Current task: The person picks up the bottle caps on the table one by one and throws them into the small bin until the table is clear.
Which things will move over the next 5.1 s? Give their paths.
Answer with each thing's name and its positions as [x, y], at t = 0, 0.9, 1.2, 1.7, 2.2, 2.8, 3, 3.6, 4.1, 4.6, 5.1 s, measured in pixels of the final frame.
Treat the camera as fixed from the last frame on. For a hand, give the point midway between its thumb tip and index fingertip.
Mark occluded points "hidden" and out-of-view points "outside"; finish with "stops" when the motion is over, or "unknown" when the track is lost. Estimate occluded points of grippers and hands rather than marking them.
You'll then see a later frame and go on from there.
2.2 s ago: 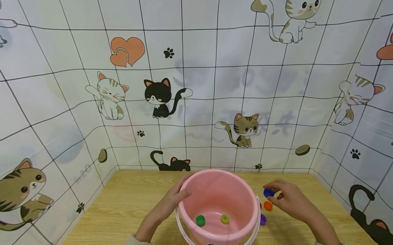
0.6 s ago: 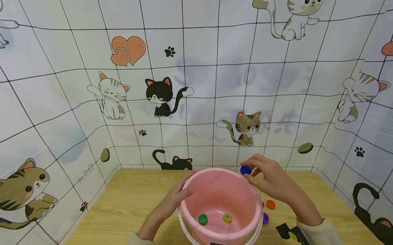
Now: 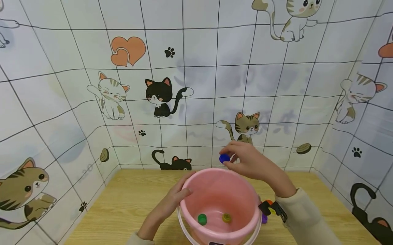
blue bottle cap: [225, 159] [219, 167] [220, 174] [221, 177] [231, 226] stops
right hand: [225, 161] [218, 170] [220, 176] [221, 179] [223, 179] [250, 171] [260, 179] [274, 195] [283, 198] [282, 203] [281, 206]

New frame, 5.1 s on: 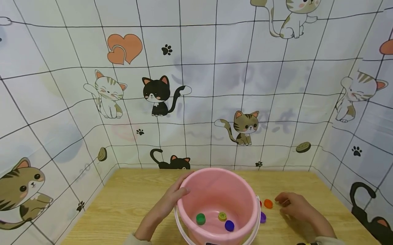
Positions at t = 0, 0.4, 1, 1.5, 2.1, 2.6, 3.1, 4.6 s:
orange bottle cap: [268, 203] [268, 203] [268, 203] [268, 203] [270, 204] [272, 202] [272, 195] [271, 187]
right hand: [280, 205] [282, 203] [292, 198] [290, 204] [269, 207] [272, 204] [272, 198] [270, 190]

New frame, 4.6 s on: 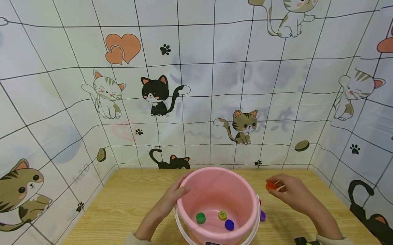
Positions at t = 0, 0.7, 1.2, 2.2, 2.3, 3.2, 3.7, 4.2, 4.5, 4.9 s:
orange bottle cap: [270, 186] [270, 186] [269, 186] [269, 185] [269, 185] [270, 183] [269, 182] [266, 183] [258, 182] [248, 173]
right hand: [269, 189] [268, 188] [267, 189] [267, 187] [267, 187] [268, 185] [267, 185] [264, 186] [255, 184] [247, 175]

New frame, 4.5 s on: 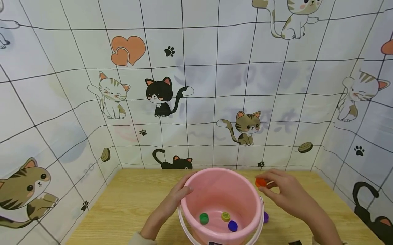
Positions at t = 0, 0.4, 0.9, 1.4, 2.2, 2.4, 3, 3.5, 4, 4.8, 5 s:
orange bottle cap: [261, 182] [252, 173] [237, 159] [230, 160] [224, 171] [224, 176] [225, 179] [225, 186] [207, 212] stops
right hand: [259, 185] [250, 176] [236, 163] [228, 164] [224, 175] [227, 179] [228, 182] [226, 183] [227, 177] [254, 178] [255, 179]

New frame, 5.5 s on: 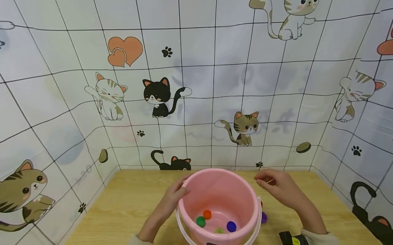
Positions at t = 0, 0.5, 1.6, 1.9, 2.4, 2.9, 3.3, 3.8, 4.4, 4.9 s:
red bottle cap: [262, 203] [262, 203] [258, 202] [259, 202] [258, 200] [258, 192] [257, 186] stops
right hand: [257, 181] [258, 194] [259, 205] [259, 206] [259, 203] [258, 193] [257, 188] [256, 186] stops

